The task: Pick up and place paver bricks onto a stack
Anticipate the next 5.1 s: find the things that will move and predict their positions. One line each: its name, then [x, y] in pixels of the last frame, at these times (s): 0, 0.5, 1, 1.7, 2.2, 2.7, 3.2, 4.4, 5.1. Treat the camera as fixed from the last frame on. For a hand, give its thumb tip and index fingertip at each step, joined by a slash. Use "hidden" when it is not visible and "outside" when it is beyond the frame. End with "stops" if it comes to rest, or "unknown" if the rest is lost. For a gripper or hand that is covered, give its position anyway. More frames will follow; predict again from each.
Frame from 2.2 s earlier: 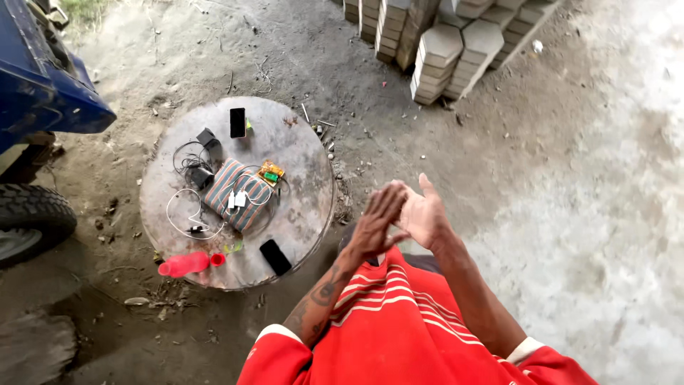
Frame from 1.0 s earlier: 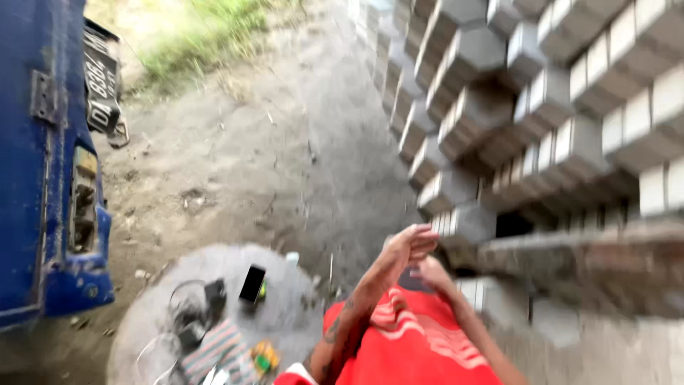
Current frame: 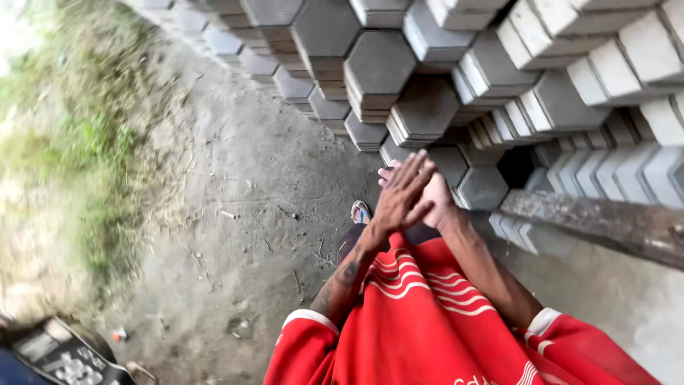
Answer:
dark hexagonal paver brick: [425, 105] [425, 105] [425, 105] [434, 118] [465, 190] [505, 319] outside outside outside
left hand: [433, 202]/[434, 166] [398, 127]/[397, 130] [416, 106]/[402, 112] [430, 100]/[410, 114] [456, 200]/[450, 173] [528, 367]/[545, 334] outside outside outside
right hand: [426, 157]/[394, 159] [472, 132]/[459, 142] [458, 106]/[458, 128] [460, 110]/[455, 136] [510, 188]/[469, 193] [478, 328]/[469, 314] outside outside outside

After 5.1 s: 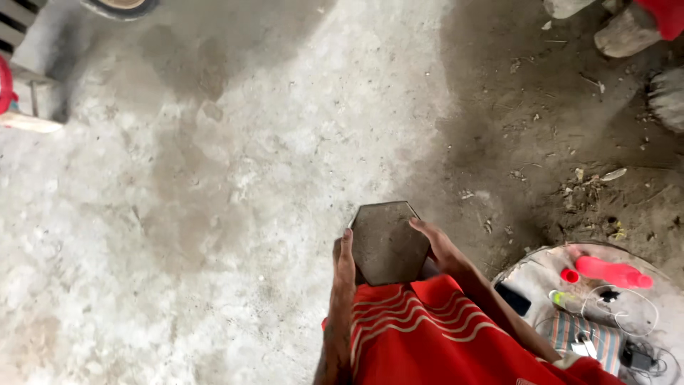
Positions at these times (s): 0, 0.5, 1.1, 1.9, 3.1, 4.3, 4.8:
dark hexagonal paver brick: [388, 243] [379, 114] outside outside outside outside outside
left hand: [350, 227]/[353, 234] [344, 81]/[346, 107] outside outside outside outside outside
right hand: [412, 240]/[410, 220] [404, 96]/[398, 118] outside outside outside outside outside

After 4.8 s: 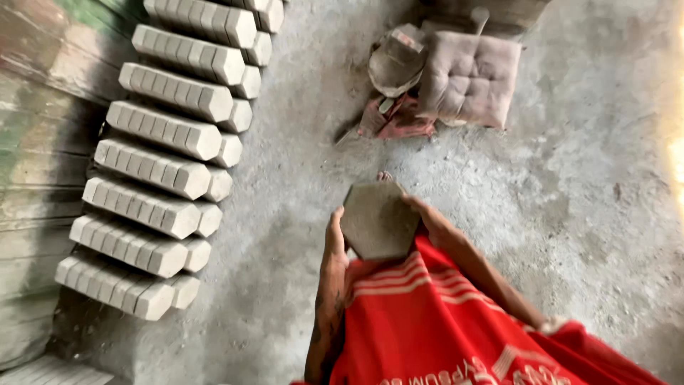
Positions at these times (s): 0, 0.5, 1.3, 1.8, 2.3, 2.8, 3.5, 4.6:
dark hexagonal paver brick: [379, 219] [337, 62] outside outside outside outside outside outside
left hand: [347, 199]/[346, 204] [300, 25]/[303, 57] outside outside outside outside outside outside
right hand: [399, 190]/[402, 205] [358, 29]/[363, 60] outside outside outside outside outside outside

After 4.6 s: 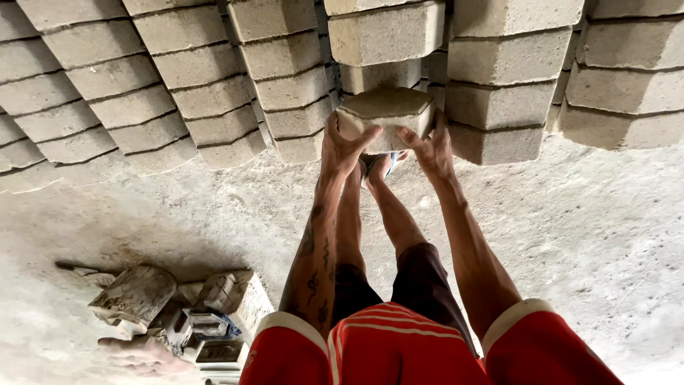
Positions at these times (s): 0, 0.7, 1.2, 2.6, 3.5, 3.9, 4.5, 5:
dark hexagonal paver brick: [386, 119] [388, 82] [393, 88] [387, 93] [357, 115] stops
left hand: [384, 132]/[343, 113] [378, 77]/[327, 71] [385, 79]/[335, 71] [317, 121]/[347, 125] [330, 234]/[341, 228] outside/[302, 347] outside outside
right hand: [399, 128]/[434, 109] [408, 73]/[450, 60] [412, 79]/[433, 102] [418, 86]/[439, 76] [391, 211]/[398, 197] [299, 347]/[305, 313] outside outside

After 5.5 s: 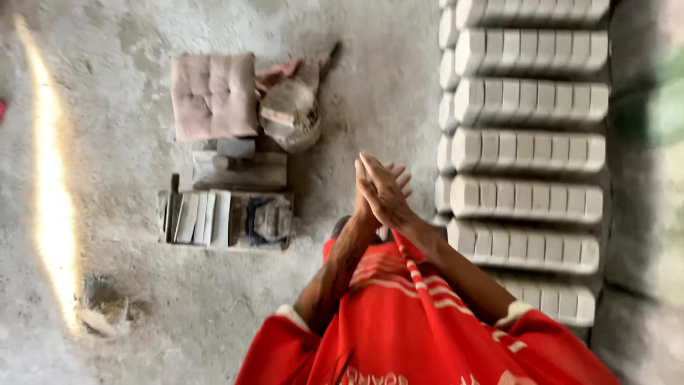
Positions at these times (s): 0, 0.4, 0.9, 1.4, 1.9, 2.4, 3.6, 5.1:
left hand: [359, 174]/[377, 164] [319, 19]/[360, 20] outside outside outside outside outside outside
right hand: [357, 168]/[357, 148] [364, 49]/[370, 47] outside outside outside outside outside outside

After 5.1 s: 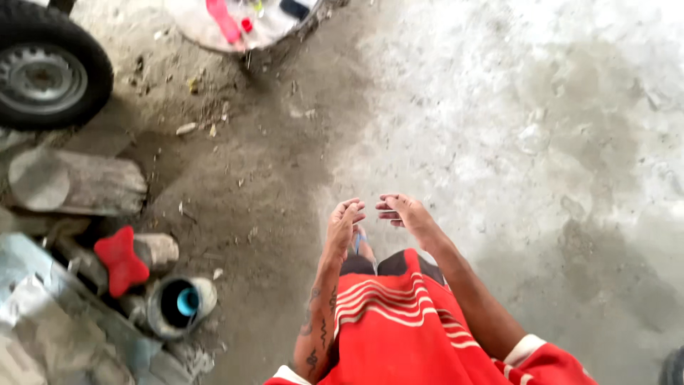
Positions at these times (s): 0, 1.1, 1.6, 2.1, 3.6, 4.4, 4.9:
left hand: [356, 205]/[358, 200] outside outside outside outside outside outside
right hand: [388, 199]/[380, 197] outside outside outside outside outside outside

